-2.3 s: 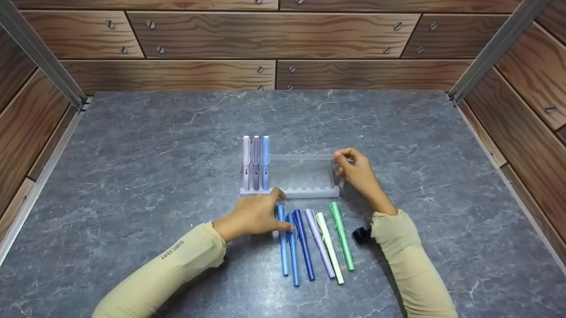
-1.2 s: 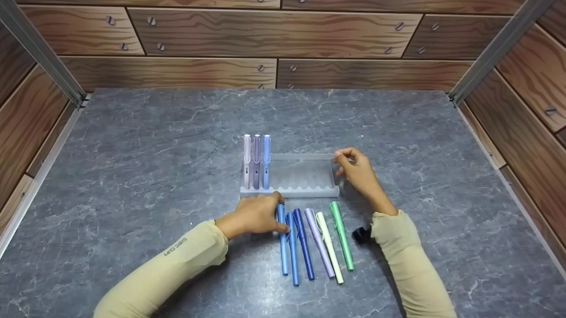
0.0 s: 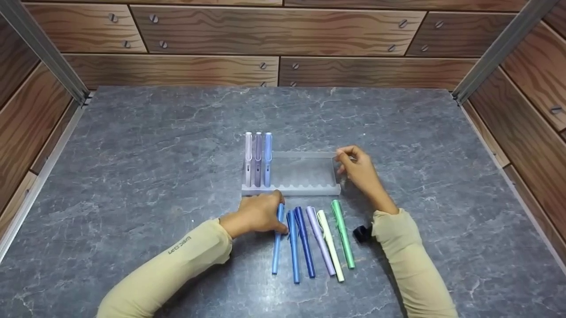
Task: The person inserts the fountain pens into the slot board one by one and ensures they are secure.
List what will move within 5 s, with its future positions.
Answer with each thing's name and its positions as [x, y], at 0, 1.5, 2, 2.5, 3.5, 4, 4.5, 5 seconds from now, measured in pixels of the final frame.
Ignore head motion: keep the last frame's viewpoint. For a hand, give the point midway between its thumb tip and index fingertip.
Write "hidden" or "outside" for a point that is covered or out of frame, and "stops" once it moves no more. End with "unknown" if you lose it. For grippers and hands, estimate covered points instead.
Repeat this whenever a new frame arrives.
light blue fountain pen: [278, 238] [277, 213] [278, 197] [279, 182] [275, 162] stops
left hand: [293, 221] [292, 194] [291, 180] [290, 168] [284, 155] stops

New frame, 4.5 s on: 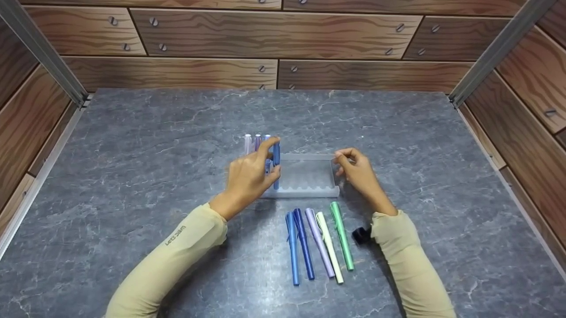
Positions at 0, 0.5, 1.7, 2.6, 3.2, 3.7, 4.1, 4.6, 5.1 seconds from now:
left hand: [287, 157] [287, 159] [290, 158] [289, 156] [291, 170] [294, 185] [297, 197] [301, 212] [300, 226]

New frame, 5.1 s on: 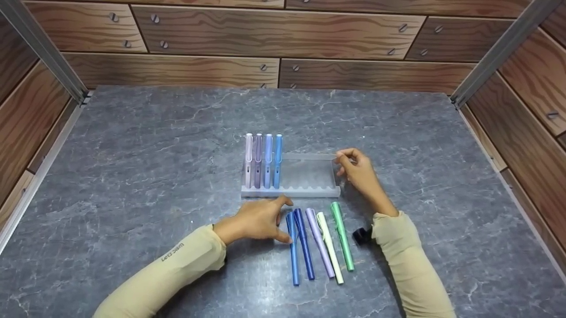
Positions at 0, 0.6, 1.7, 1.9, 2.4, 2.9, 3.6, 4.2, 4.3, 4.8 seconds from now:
medium blue fountain pen: [294, 249] [294, 249] [293, 248] [294, 248] [291, 245] [287, 235] [289, 217] [292, 199] [292, 196] [292, 182]
left hand: [300, 226] [298, 228] [298, 230] [297, 230] [296, 227] [297, 217] [297, 199] [298, 182] [296, 179] [297, 167]

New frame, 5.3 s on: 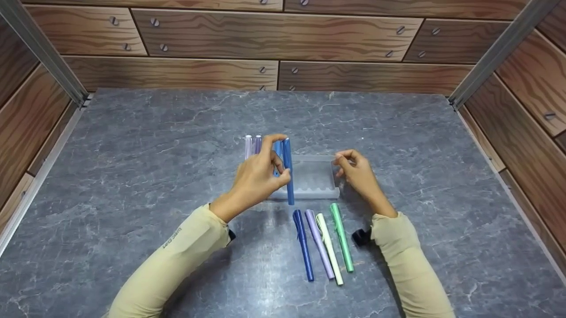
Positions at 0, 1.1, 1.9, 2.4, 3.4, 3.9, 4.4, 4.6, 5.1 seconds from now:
left hand: [294, 159] [293, 158] [295, 160] [297, 161] [298, 158] [299, 163] [300, 174] [303, 178] [305, 185]

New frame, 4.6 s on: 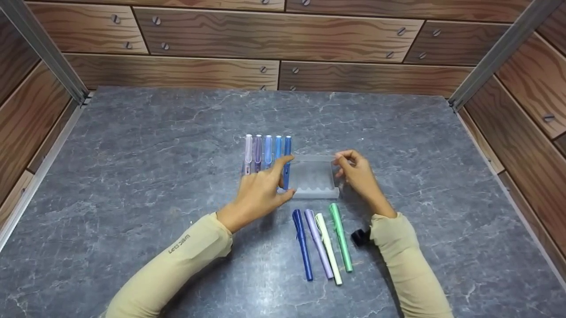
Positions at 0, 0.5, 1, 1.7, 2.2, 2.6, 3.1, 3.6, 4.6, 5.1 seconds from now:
dark navy fountain pen: [303, 245] [303, 245] [303, 245] [303, 245] [303, 245] [303, 245] [303, 245] [304, 245] [300, 238] [302, 229]
left hand: [302, 178] [305, 185] [308, 196] [310, 213] [307, 220] [305, 222] [306, 224] [305, 226] [307, 221] [311, 210]

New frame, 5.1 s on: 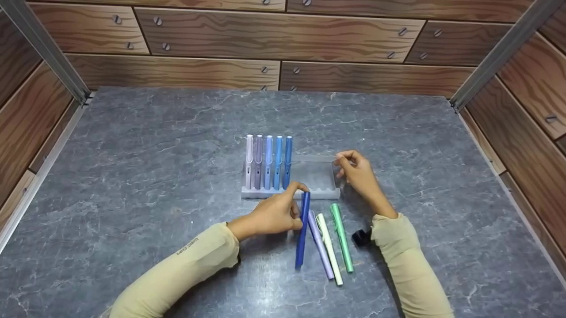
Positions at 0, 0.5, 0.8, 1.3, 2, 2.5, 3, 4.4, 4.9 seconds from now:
dark navy fountain pen: [302, 230] [300, 214] [300, 205] [297, 195] [295, 182] [297, 172] [299, 165] stops
left hand: [312, 211] [309, 195] [308, 187] [304, 178] [302, 166] [303, 158] [307, 156] stops

